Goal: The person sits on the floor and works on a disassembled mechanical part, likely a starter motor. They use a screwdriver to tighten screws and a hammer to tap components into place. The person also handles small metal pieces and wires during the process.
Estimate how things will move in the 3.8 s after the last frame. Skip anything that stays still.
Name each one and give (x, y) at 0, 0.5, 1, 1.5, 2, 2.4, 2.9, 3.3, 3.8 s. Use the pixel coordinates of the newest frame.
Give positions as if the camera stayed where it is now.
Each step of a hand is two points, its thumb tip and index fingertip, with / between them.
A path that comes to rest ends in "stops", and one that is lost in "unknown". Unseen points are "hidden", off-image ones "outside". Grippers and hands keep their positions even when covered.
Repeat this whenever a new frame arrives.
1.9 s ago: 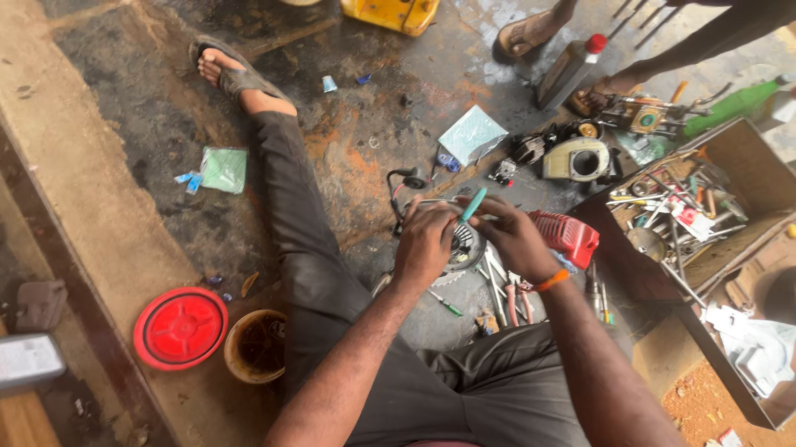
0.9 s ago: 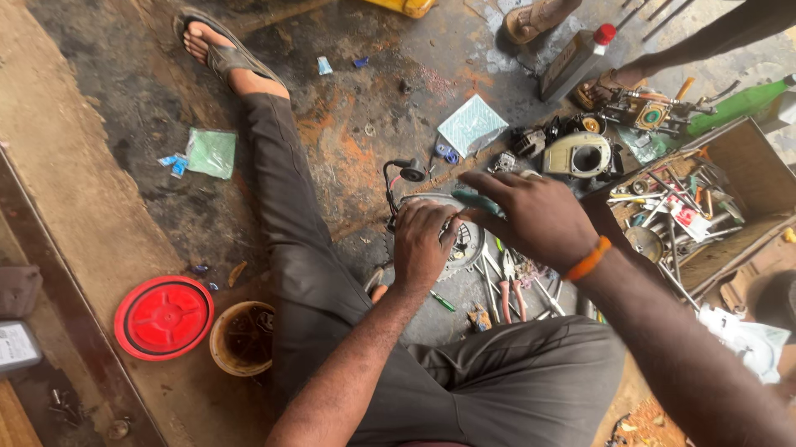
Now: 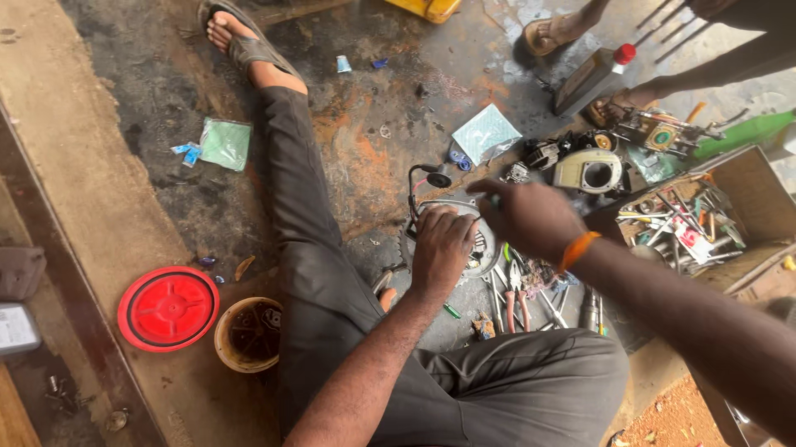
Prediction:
right hand: (481, 210)/(476, 193) (483, 228)/(481, 186) (479, 210)/(475, 185) (480, 221)/(480, 179) (481, 213)/(480, 183) (476, 212)/(478, 183) (481, 210)/(480, 178) (481, 218)/(476, 163) (481, 209)/(487, 176)

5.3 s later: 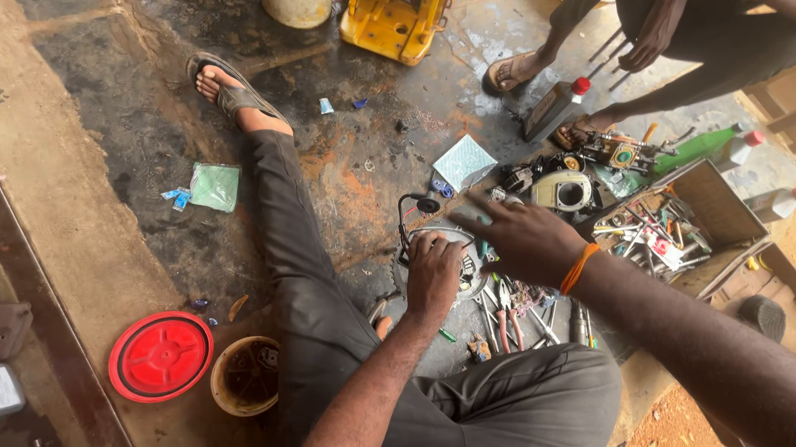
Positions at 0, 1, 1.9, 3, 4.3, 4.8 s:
teal T-handle screwdriver: (483, 242) (486, 242) (475, 235) (469, 229) (476, 238) (548, 212)
left hand: (464, 247)/(460, 239) (459, 249)/(463, 239) (464, 249)/(461, 240) (459, 249)/(459, 237) (467, 252)/(460, 235) (441, 286)/(410, 261)
right hand: (463, 257)/(447, 209) (467, 253)/(457, 203) (468, 245)/(464, 206) (462, 229)/(470, 211) (474, 253)/(483, 240) (555, 221)/(552, 220)

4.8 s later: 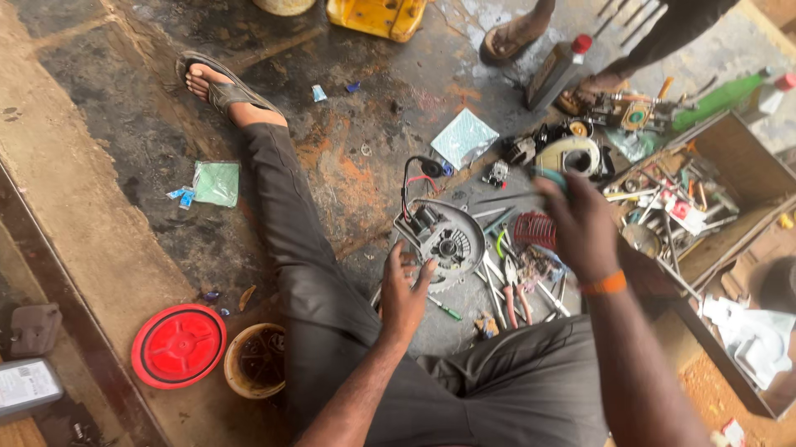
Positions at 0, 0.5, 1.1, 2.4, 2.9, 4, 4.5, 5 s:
teal T-handle screwdriver: (542, 181) (498, 222) stops
left hand: (433, 264)/(403, 242) (346, 299)/(315, 279) (339, 312)/(278, 281) (346, 300)/(290, 276) (361, 298)/(326, 280) (355, 299)/(324, 282) (354, 298)/(323, 281) (369, 286)/(346, 262)
right hand: (542, 190)/(541, 189) (486, 308)/(491, 294) (571, 319)/(577, 302) (595, 253)/(588, 256) (527, 273)/(523, 265) (464, 228)/(460, 223) (454, 233)/(448, 212) (549, 344)/(557, 332)

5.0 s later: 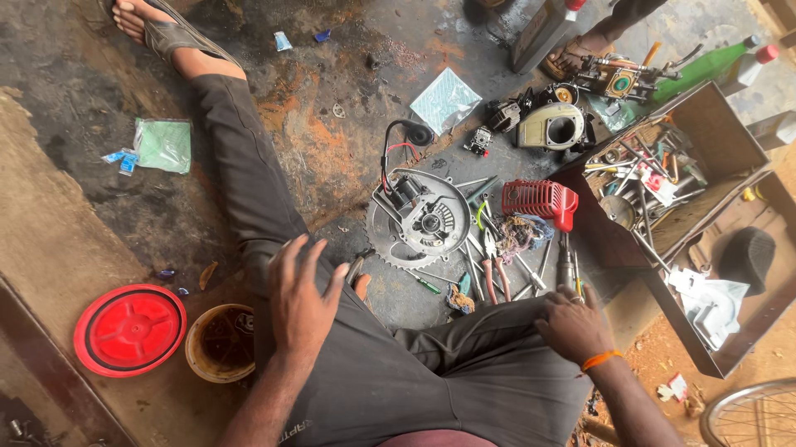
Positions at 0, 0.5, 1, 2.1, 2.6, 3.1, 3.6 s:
red-handled pliers: (493, 264) (493, 264) (498, 254) (485, 194) stops
left hand: (345, 267)/(319, 240) (441, 240)/(437, 166) (401, 259)/(418, 163) (413, 262)/(411, 173) (415, 264)/(411, 172) (423, 270)/(407, 172) (425, 271)/(406, 173)
right hand: (528, 318)/(534, 306) (472, 264)/(493, 252) (495, 237)/(488, 252) (498, 218)/(488, 191) (496, 222)/(491, 197) (493, 219)/(504, 191) (496, 209)/(494, 174)

